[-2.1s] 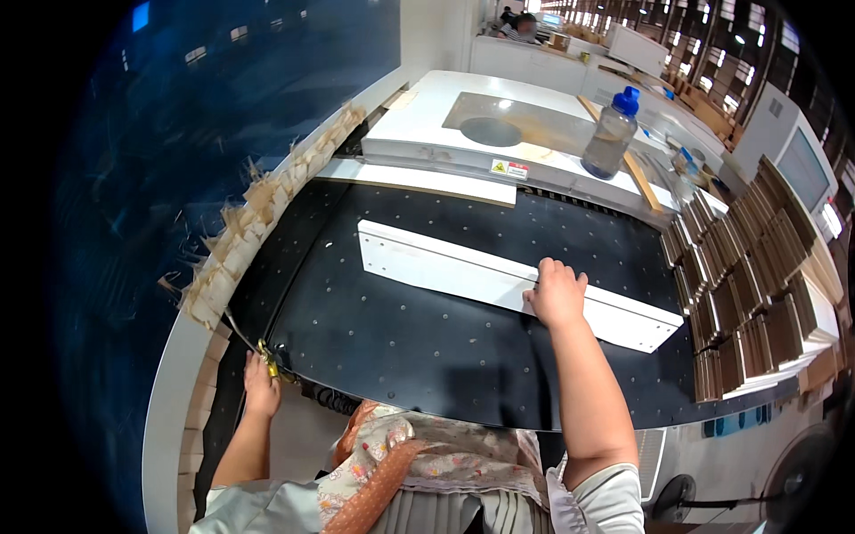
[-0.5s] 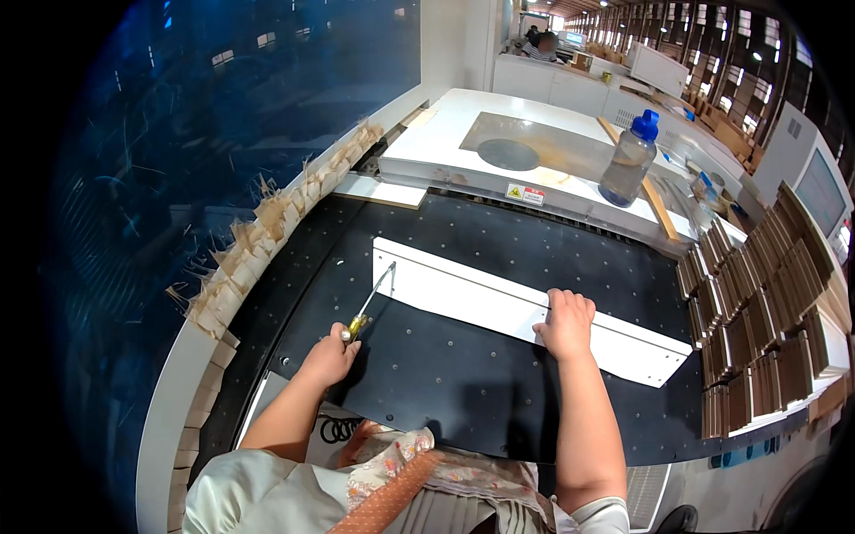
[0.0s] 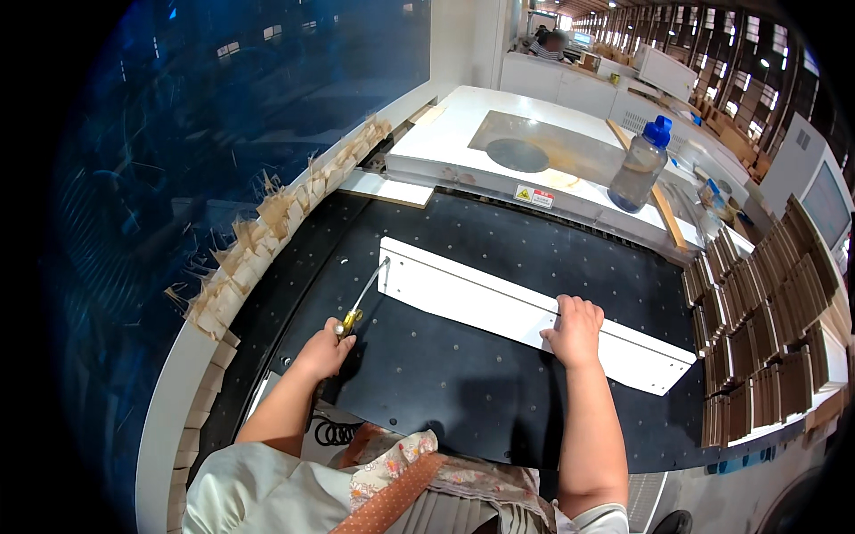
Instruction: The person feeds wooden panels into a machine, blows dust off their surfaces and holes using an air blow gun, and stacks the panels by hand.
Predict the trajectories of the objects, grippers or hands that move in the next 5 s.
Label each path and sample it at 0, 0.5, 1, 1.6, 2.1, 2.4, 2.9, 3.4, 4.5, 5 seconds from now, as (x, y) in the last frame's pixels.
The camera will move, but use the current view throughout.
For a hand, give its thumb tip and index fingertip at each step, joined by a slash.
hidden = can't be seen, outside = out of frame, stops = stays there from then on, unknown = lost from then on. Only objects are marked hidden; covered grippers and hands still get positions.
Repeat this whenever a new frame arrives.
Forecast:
yellow air blow gun: (347, 322) (346, 320) (353, 346) (353, 345) (351, 345) (355, 344) (345, 340) (345, 339) (346, 336) (405, 412)
left hand: (353, 338)/(338, 336) (350, 338)/(335, 337) (353, 360)/(337, 353) (353, 358)/(337, 351) (351, 358)/(336, 351) (355, 359)/(340, 352) (347, 355)/(331, 350) (346, 354)/(331, 350) (351, 351)/(336, 349) (405, 428)/(395, 417)

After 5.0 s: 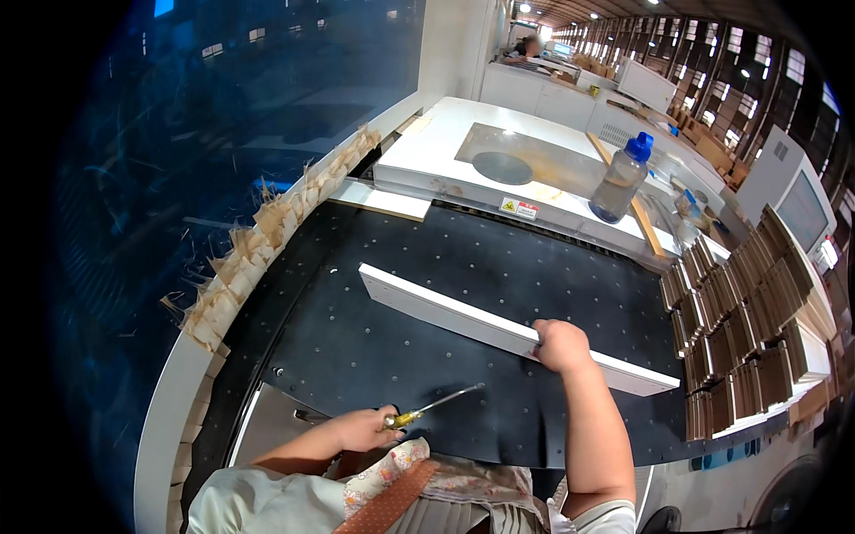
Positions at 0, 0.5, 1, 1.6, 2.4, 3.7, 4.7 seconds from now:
white panel with drilled holes: (514, 336) (524, 157) (607, 333) (593, 347) (593, 350) (595, 354) (582, 359)
yellow air blow gun: (402, 419) (411, 410) (378, 381) (378, 386) (362, 374) (364, 361) (384, 403)
left hand: (402, 434)/(390, 424) (412, 428)/(403, 413) (379, 397)/(364, 382) (376, 402)/(362, 387) (362, 392)/(348, 375) (363, 378)/(348, 364) (379, 421)/(373, 412)
right hand: (538, 349)/(542, 335) (562, 288)/(575, 277) (608, 351)/(627, 330) (603, 364)/(616, 346) (605, 368)/(616, 349) (605, 375)/(621, 354) (613, 379)/(613, 368)

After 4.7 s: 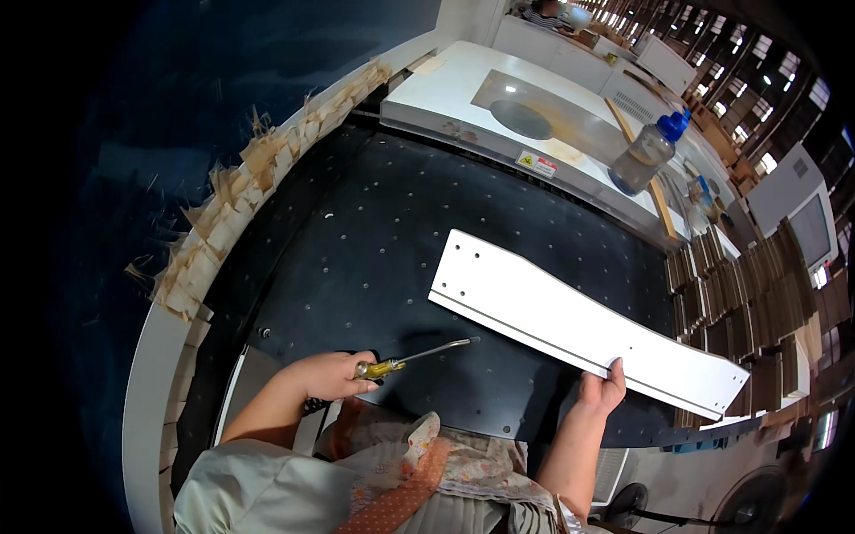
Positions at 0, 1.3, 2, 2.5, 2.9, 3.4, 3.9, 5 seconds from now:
white panel with drilled holes: (588, 331) (576, 313) (589, 299) (622, 328) (657, 371) (660, 508) outside outside
yellow air blow gun: (381, 368) (393, 409) (240, 300) (232, 350) (227, 343) hidden hidden hidden
left hand: (376, 390)/(368, 378) (381, 426)/(383, 409) (260, 310)/(250, 295) (254, 352)/(247, 340) (257, 358)/(255, 369) (466, 397)/(466, 392) (539, 428)/(563, 426) (536, 397)/(560, 406)
right hand: (618, 357)/(617, 345) (634, 357)/(627, 340) (646, 354)/(643, 338) (655, 371)/(657, 351) (663, 406)/(675, 383) (654, 533)/(672, 519) outside outside

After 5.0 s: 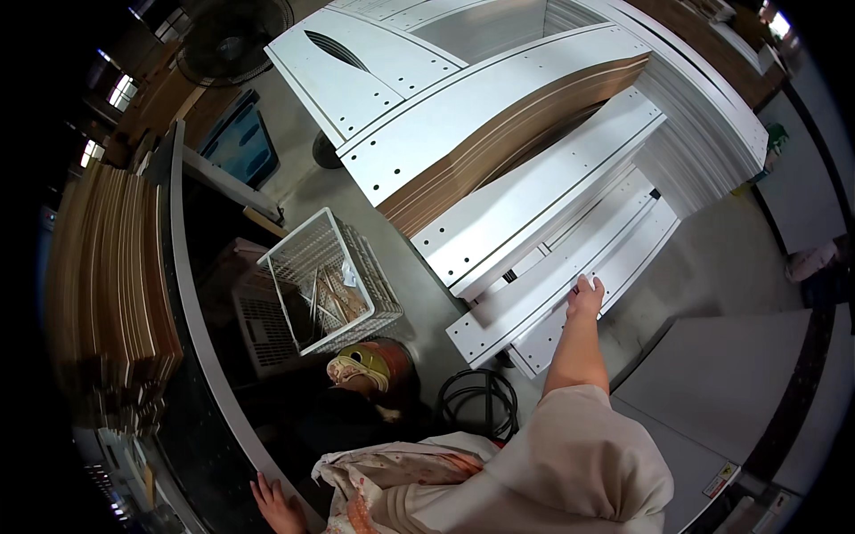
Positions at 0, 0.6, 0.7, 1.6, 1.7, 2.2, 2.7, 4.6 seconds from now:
white panel with drilled holes: (558, 274) (561, 265) (566, 262) (572, 249) (570, 251) (568, 250) (567, 248) hidden
left hand: (292, 504)/(276, 485) (298, 496)/(278, 478) (298, 494)/(278, 476) (295, 501)/(280, 484) (296, 501)/(281, 484) (299, 501)/(282, 483) (305, 498)/(288, 484) (302, 499)/(298, 494)
right hand: (580, 279)/(591, 280) (480, 363)/(497, 324) (486, 361)/(500, 323) (513, 333)/(513, 304) (513, 332)/(513, 303) (502, 316)/(507, 293) (446, 379)/(453, 375) unknown

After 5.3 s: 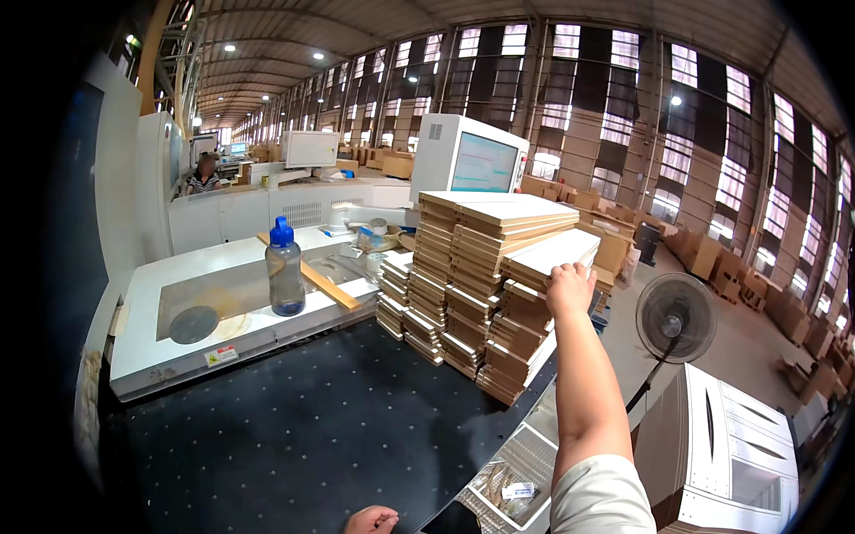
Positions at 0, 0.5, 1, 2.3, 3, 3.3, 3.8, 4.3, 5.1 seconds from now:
white grooved panel without holes: (558, 254) (556, 255) (561, 263) (342, 490) (307, 503) (310, 504) stops
left hand: (391, 523)/(391, 518) (388, 521)/(391, 516) (392, 516)/(394, 511) outside/(210, 533) outside/(273, 502) (345, 533)/(312, 492) (344, 532)/(312, 489) (346, 529)/(315, 490) outside/(327, 509)
right hand: (549, 284)/(555, 279) (552, 277)/(559, 275) (543, 292)/(547, 287) (405, 463)/(390, 454) (369, 530)/(377, 533) outside stops

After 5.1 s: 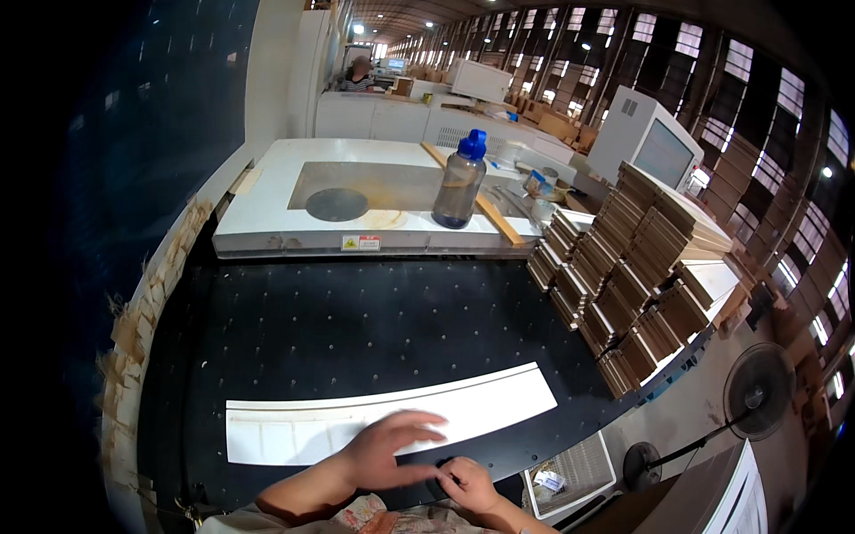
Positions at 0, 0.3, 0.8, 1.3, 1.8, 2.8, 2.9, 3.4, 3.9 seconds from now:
left hand: (430, 478)/(435, 439) outside outside outside outside outside outside outside outside

